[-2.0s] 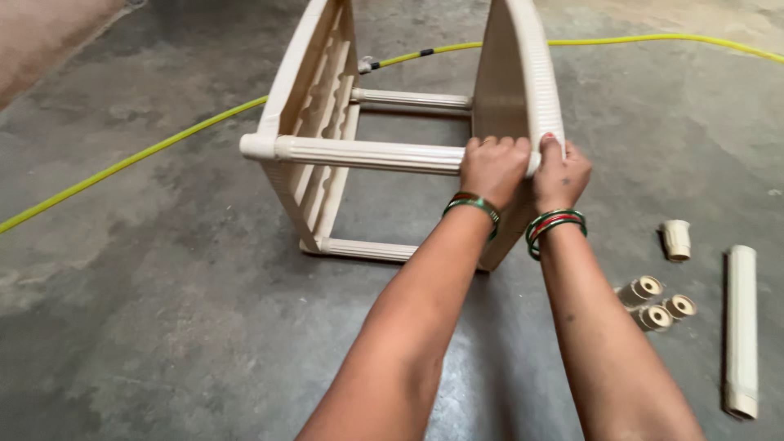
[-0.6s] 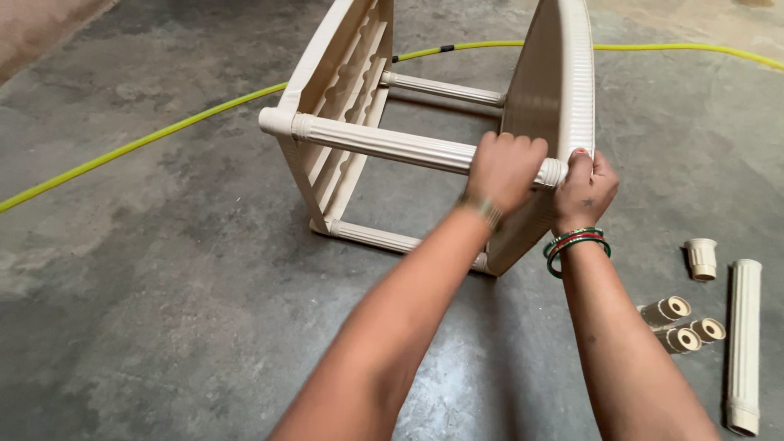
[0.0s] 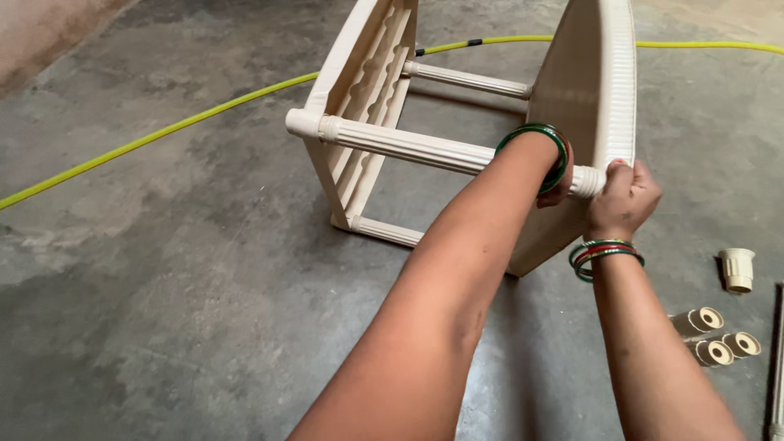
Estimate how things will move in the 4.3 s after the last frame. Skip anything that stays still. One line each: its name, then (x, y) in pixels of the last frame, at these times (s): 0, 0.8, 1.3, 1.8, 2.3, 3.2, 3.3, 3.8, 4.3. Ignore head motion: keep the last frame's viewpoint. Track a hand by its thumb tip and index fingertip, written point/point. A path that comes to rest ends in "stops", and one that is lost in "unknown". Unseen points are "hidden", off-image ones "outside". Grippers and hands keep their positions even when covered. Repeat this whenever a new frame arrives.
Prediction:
beige plastic tabletop panel: (586, 104) (578, 100) (587, 109) (579, 105) (578, 103) (560, 126) stops
beige fluted plastic leg: (453, 154) (448, 155) (457, 141) (456, 157) (435, 192) (467, 221) (494, 220) (699, 187) outside
left hand: (540, 196)/(547, 176) (539, 201)/(537, 192) (540, 171)/(545, 164) (554, 171)/(565, 156) (509, 244)/(515, 227) (563, 271)/(561, 267) (590, 296)/(584, 294) (642, 318)/(647, 301) (697, 338)/(744, 327)
right hand: (623, 161)/(608, 173) (614, 161)/(600, 169) (616, 160)/(601, 171) (614, 162)/(601, 167) (616, 160)/(601, 171) (603, 194)/(639, 184) (586, 224)/(590, 223) (697, 258)/(644, 236) (755, 310)/outside

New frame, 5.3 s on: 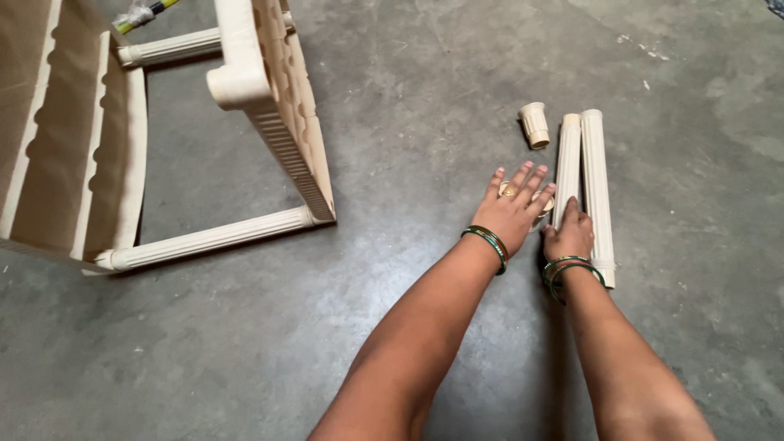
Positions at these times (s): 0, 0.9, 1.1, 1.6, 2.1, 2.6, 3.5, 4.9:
beige plastic tabletop panel: (272, 86) (272, 86) (272, 86) (272, 86) (237, 77) (243, 74) outside outside
beige ribbed plastic shelf panel: (55, 129) (55, 129) (55, 129) (55, 129) (55, 129) outside (145, 156) (228, 129)
beige fluted plastic leg: (567, 190) (523, 242) stops
beige fluted plastic leg: (211, 239) (211, 239) (211, 239) (211, 239) (211, 239) (211, 239) hidden (108, 92)
beige fluted plastic leg: (178, 48) (178, 48) (178, 48) (178, 48) (178, 48) (178, 48) hidden (174, 272)
left hand: (534, 222)/(552, 185) (456, 224)/(478, 180) (404, 226)/(418, 180) (267, 219)/(259, 161) (86, 197)/(73, 141) outside outside (191, 227)/(168, 164)
right hand: (547, 228)/(578, 197) (523, 196)/(530, 168) (440, 189)/(444, 161) (280, 203)/(252, 143) (243, 190)/(231, 118) (250, 181)/(243, 114) (252, 143)/(234, 86) (137, 176)/(161, 90)

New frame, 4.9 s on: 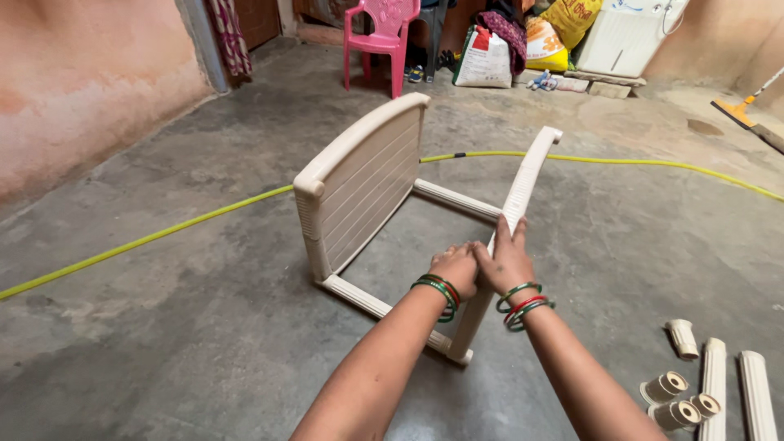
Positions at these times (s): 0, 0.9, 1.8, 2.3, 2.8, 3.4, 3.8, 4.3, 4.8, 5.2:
beige plastic tabletop panel: (364, 184) (363, 194) (363, 184) (368, 154) (337, 156) (342, 209) (343, 208) (347, 208) stops
beige ribbed plastic shelf panel: (505, 239) (519, 227) (523, 220) (549, 176) (547, 214) (539, 257) (539, 250) (543, 246) (552, 249) (559, 254)
beige fluted plastic leg: (459, 202) (447, 200) (442, 206) (433, 254) (419, 321) (425, 363) (442, 366) (441, 361) (366, 338) (379, 341)
beige fluted plastic leg: (382, 310) (396, 318) (419, 305) (450, 244) (442, 175) (436, 164) (439, 165) (429, 166) (455, 147) (454, 155)
left hand: (471, 282)/(475, 245) (424, 326)/(430, 300) (394, 298)/(398, 283) (407, 231)/(411, 232) (391, 161)/(396, 165) (505, 173)/(513, 168) (559, 176)/(557, 180) (545, 195)/(544, 185) (581, 179)/(586, 176) (592, 171)/(590, 174)
right hand: (478, 245)/(506, 212) (458, 306)/(461, 291) (446, 321)/(454, 309) (492, 256)/(499, 251) (502, 206)/(512, 190) (540, 200)/(559, 164) (610, 166)/(609, 175) (614, 167)/(616, 176) (635, 168)/(638, 178) (634, 168)/(637, 175)

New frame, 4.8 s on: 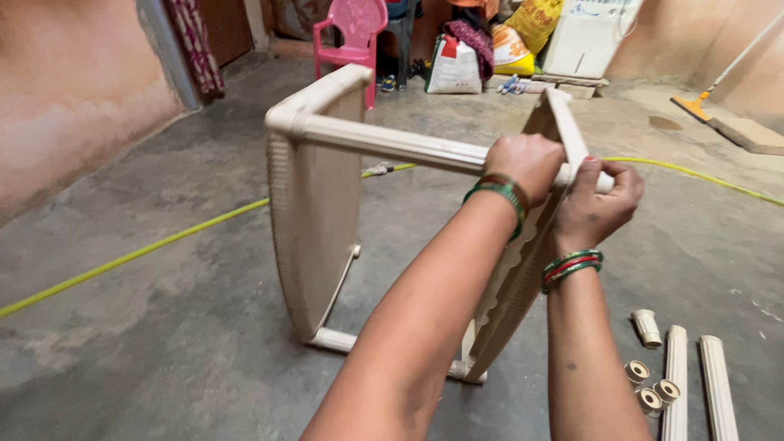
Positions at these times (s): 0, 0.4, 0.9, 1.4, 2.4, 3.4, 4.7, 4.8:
beige plastic tabletop panel: (318, 208) (315, 207) (313, 202) (312, 200) (308, 193) (312, 195) (316, 201) (316, 203)
beige ribbed plastic shelf panel: (524, 245) (531, 250) (521, 244) (518, 243) (522, 234) (512, 227) (502, 226) (497, 231)
beige fluted plastic leg: (343, 343) (354, 345) (340, 339) (341, 334) (341, 337) (347, 331) (422, 336) (420, 340)
beige fluted plastic leg: (429, 149) (426, 157) (425, 150) (422, 145) (424, 134) (420, 133) (405, 147) (406, 149)
left hand: (544, 173)/(549, 171) (550, 164)/(549, 168) (540, 165)/(536, 158) (538, 152)/(533, 159) (533, 152)/(532, 152) (510, 139)/(511, 146) (497, 150)/(499, 150) (493, 168)/(494, 160)
right hand: (593, 160)/(597, 170) (591, 161)/(595, 167) (564, 158)/(579, 164) (561, 156)/(565, 156) (561, 162)/(559, 152) (541, 176)/(549, 142) (531, 191)/(551, 145) (531, 189)/(550, 146)

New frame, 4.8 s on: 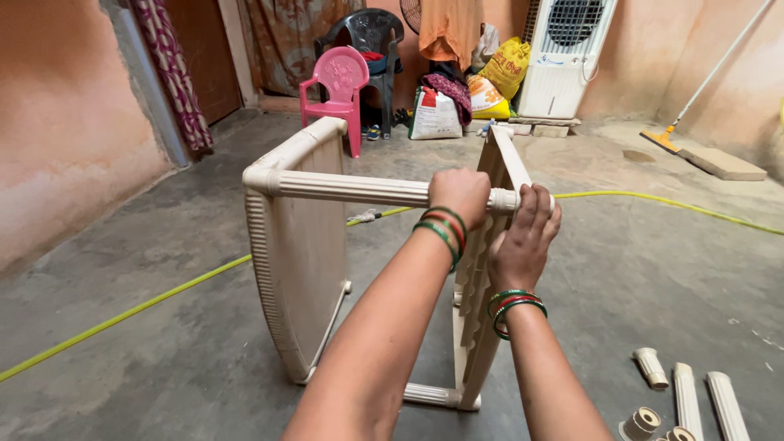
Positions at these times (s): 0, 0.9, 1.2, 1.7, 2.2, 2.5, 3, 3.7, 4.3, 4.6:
beige ribbed plastic shelf panel: (484, 269) (484, 263) (482, 267) (476, 266) (503, 258) (507, 265) (525, 263) (571, 250) (602, 264) (623, 278)
beige fluted plastic leg: (413, 393) (408, 392) (359, 387) (359, 387) (359, 387) (359, 387) (359, 387) (385, 380) (393, 376) (392, 375)
beige fluted plastic leg: (390, 191) (399, 193) (412, 202) (417, 204) (410, 201) (406, 200) (403, 195) (377, 187) stops
left hand: (474, 208)/(475, 200) (467, 214)/(469, 199) (331, 189)/(337, 186) (346, 203)/(354, 181) (498, 228)/(507, 203) (494, 229)/(506, 200) (486, 227)/(501, 195) (457, 359)/(458, 341) (494, 411)/(493, 382) (516, 418)/(522, 406)
right hand: (513, 228)/(527, 186) (512, 239)/(529, 191) (532, 232)/(555, 189) (522, 233)/(536, 188) (517, 256)/(576, 206) (514, 267)/(570, 227) (528, 274)/(566, 260) (601, 279)/(646, 267) (662, 292)/(686, 280) (694, 293)/(716, 285)

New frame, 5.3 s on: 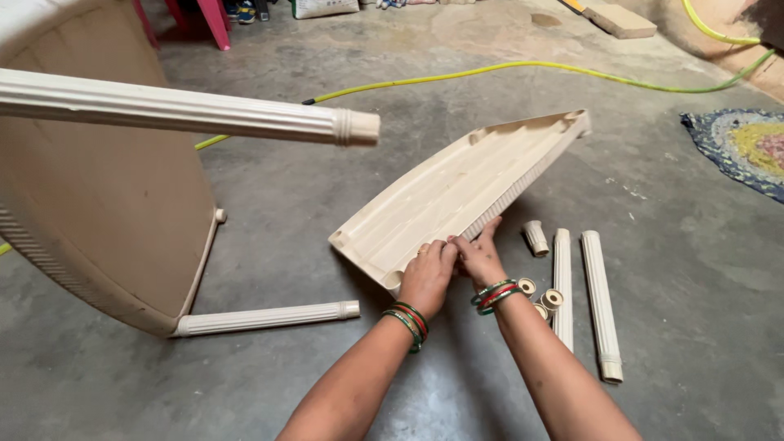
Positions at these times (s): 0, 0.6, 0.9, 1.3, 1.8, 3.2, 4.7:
beige ribbed plastic shelf panel: (459, 196) (450, 192) (461, 189) (467, 181) (457, 201) stops
beige fluted plastic leg: (172, 109) (172, 109) (172, 109) (172, 109) (172, 109) (172, 109) (242, 57)
left hand: (445, 268)/(453, 241) (458, 269)/(448, 251) (479, 270)/(479, 246) (472, 275)/(475, 255) (442, 253)/(445, 228) (205, 238)/(199, 189) (24, 143)/outside
right hand: (455, 241)/(499, 225) (482, 231)/(487, 224) (487, 252)/(475, 253) (498, 255)/(507, 251) (447, 254)/(463, 223) (228, 237)/(232, 171) (82, 51)/(81, 49)

